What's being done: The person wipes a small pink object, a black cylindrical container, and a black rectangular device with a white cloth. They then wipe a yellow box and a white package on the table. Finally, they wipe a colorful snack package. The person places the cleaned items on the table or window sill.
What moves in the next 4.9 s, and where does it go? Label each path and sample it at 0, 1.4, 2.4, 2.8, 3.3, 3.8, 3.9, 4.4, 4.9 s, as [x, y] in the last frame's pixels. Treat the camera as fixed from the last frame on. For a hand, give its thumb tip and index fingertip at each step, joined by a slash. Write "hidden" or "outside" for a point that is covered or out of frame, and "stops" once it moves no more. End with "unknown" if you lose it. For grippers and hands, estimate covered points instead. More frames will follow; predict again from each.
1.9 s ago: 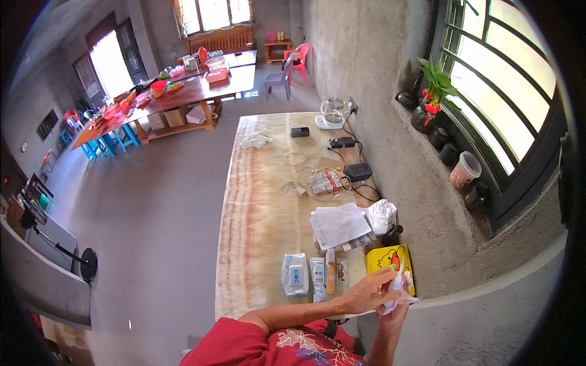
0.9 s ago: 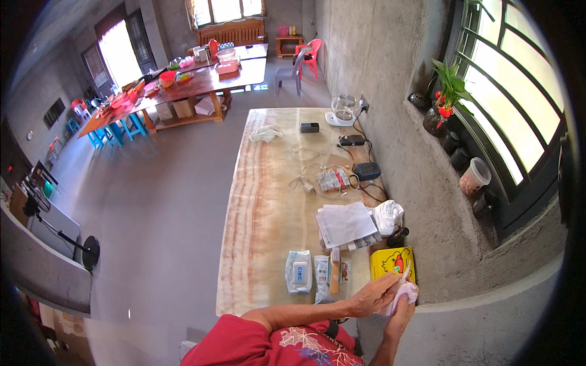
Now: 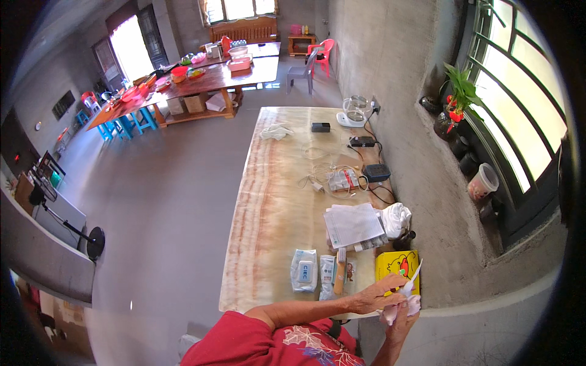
crumpled pinkish-white cloth: [403, 308] [412, 277] [397, 291] [381, 275] [386, 294] [399, 310] [401, 309] [405, 309] [408, 310]
small white glue bottle with nozzle: [408, 286] [412, 273] [375, 263] [382, 261] [403, 266] [478, 250] [488, 245] [499, 246] [503, 246]
left hand: [401, 298]/[408, 286] [403, 284]/[409, 272] [376, 251]/[383, 253] [380, 256]/[386, 254] [403, 264]/[406, 256] [474, 256]/[477, 246] [485, 252]/[489, 241] [497, 252]/[502, 242] [492, 257]/[500, 241]
right hand: [403, 302]/[405, 292] [412, 278]/[401, 267] [398, 288]/[404, 276] [376, 289]/[395, 269] [384, 302]/[400, 286] [397, 316]/[408, 304] [398, 317]/[409, 305] [403, 314]/[412, 304] [406, 317]/[414, 306]

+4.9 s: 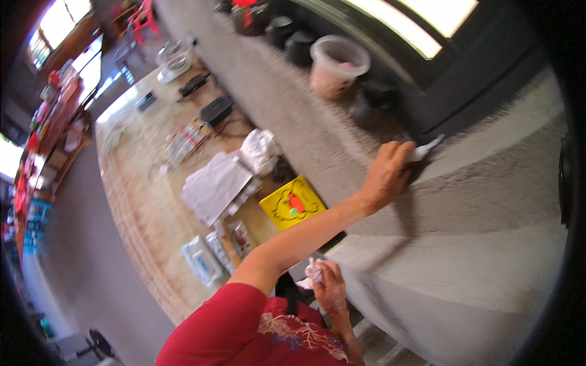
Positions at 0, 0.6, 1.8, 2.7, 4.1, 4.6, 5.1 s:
crumpled pinkish-white cloth: [313, 273] [303, 287] [307, 294] [279, 234] [206, 288] [229, 267] [225, 289]
black flashlight: [282, 171] [282, 171] [284, 168] [248, 225] [217, 293] [222, 293] [205, 275]
left hand: [407, 171]/[412, 145] [283, 275]/[282, 265] [288, 179]/[280, 163] [231, 197]/[254, 196] [209, 269]/[221, 254] [227, 289]/[230, 267] [205, 278]/[212, 266]
right hand: [317, 279]/[318, 265] [306, 289]/[310, 279] [309, 296]/[313, 288] [281, 243]/[284, 222] [206, 285]/[213, 264] [219, 267]/[222, 257] [220, 285]/[223, 270]

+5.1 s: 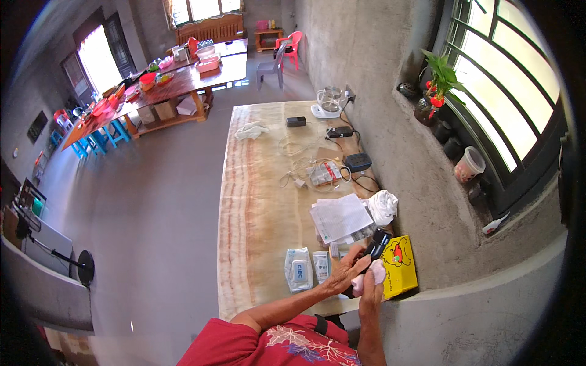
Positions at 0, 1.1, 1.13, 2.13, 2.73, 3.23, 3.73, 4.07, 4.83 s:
crumpled pinkish-white cloth: [370, 275] [359, 275] [361, 274] [357, 283] [376, 271] [354, 296] [386, 285] [396, 296] [406, 300]
black flashlight: [370, 256] [351, 252] [353, 256] [357, 275] [359, 278] [357, 269] [400, 249] [455, 226] [496, 204]
left hand: [368, 259]/[370, 255] [343, 242]/[353, 248] [345, 244]/[354, 249] [361, 277]/[362, 267] [360, 270]/[364, 262] [357, 252]/[364, 258] [396, 247]/[399, 243] [455, 228]/[456, 214] [492, 212]/[495, 196]
right hand: [376, 268]/[372, 262] [356, 273]/[365, 259] [361, 270]/[366, 258] [359, 280]/[374, 266] [379, 259]/[368, 255] [354, 293]/[348, 289] [385, 283]/[401, 267] [397, 296]/[399, 289] [405, 298]/[409, 292]

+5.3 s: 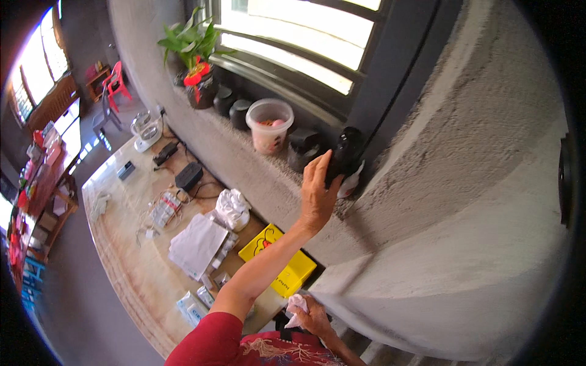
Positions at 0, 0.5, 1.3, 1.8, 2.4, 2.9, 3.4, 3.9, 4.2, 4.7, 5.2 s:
crumpled pinkish-white cloth: [296, 308] [293, 320] [277, 351] [276, 341] [281, 323] [279, 265] [276, 263] [250, 288] [250, 288] [249, 286] [245, 284]
wooden and blue scrub brushes: [207, 293] [207, 293] [207, 293] [205, 289] [214, 285] [209, 301] [208, 306] [212, 300] stops
left hand: [337, 177]/[330, 151] [257, 293]/[245, 281] [233, 294]/[208, 295] [234, 298]/[211, 294] [244, 298]/[221, 294] [235, 312]/[212, 309] [233, 317]/[211, 315] [234, 310]/[213, 308] stops
right hand: [291, 308]/[296, 299] [290, 315]/[290, 312] [275, 349]/[279, 342] [275, 338]/[279, 332] [283, 321]/[281, 313] [277, 264]/[280, 251] [277, 262]/[276, 254] [252, 289]/[249, 278] [252, 288]/[250, 279] [250, 286]/[249, 276] [246, 283]/[247, 276]

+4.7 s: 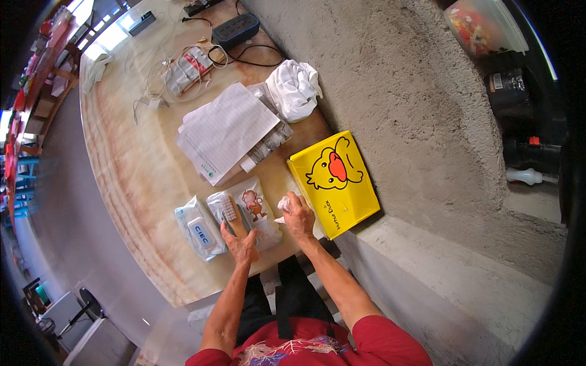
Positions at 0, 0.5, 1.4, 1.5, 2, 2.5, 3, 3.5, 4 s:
crumpled pinkish-white cloth: [284, 206] [275, 198] [300, 167] [315, 167] [321, 243] [337, 256] [327, 249] [301, 264] [291, 272]
wooden and blue scrub brushes: [234, 221] [231, 221] [239, 226] [242, 223] [315, 175] [348, 163] [355, 175] stops
left hand: [253, 230]/[225, 221] [249, 230]/[221, 221] [258, 236]/[228, 223] [262, 236]/[231, 221] [330, 196]/[302, 173] [361, 182]/[333, 161] [306, 196]/[283, 183] [214, 232]/[191, 233] [216, 238]/[204, 230]
right hand: [285, 206]/[289, 193] [277, 197]/[281, 188] [302, 173]/[306, 157] [313, 174]/[321, 156] [328, 240]/[333, 226] [341, 255]/[342, 239] [334, 244]/[334, 230] [308, 261]/[304, 246] [295, 268]/[297, 254]

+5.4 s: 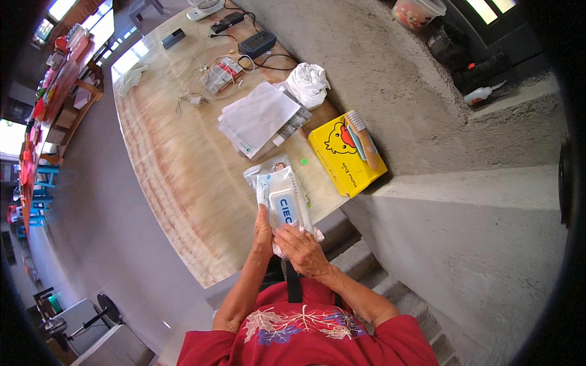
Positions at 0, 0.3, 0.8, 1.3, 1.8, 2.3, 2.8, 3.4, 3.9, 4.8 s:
crumpled pinkish-white cloth: [298, 240] [295, 197] [271, 229] [295, 181] [273, 191] [214, 206] [200, 215] [218, 168] [229, 255] [293, 240]
white and blue CIEC wet wipes pack: [285, 207] [300, 212] [278, 203] [268, 216] [236, 213] [240, 239] [223, 239] [211, 237] [208, 232] [280, 204]
left hand: [263, 205]/[276, 204] [287, 207]/[290, 204] [257, 208]/[276, 204] [260, 214]/[261, 206] [251, 218]/[219, 199] [244, 233]/[262, 221] [215, 227]/[237, 207] [200, 239]/[227, 213] [194, 230]/[229, 201] [259, 190]/[283, 183]
right hand: [289, 250]/[278, 237] [300, 203]/[296, 186] [280, 237]/[269, 223] [289, 189]/[287, 180] [258, 205]/[263, 182] [214, 210]/[207, 199] [210, 223]/[194, 207] [221, 178]/[220, 157] [234, 261]/[221, 243] [290, 249]/[296, 224]

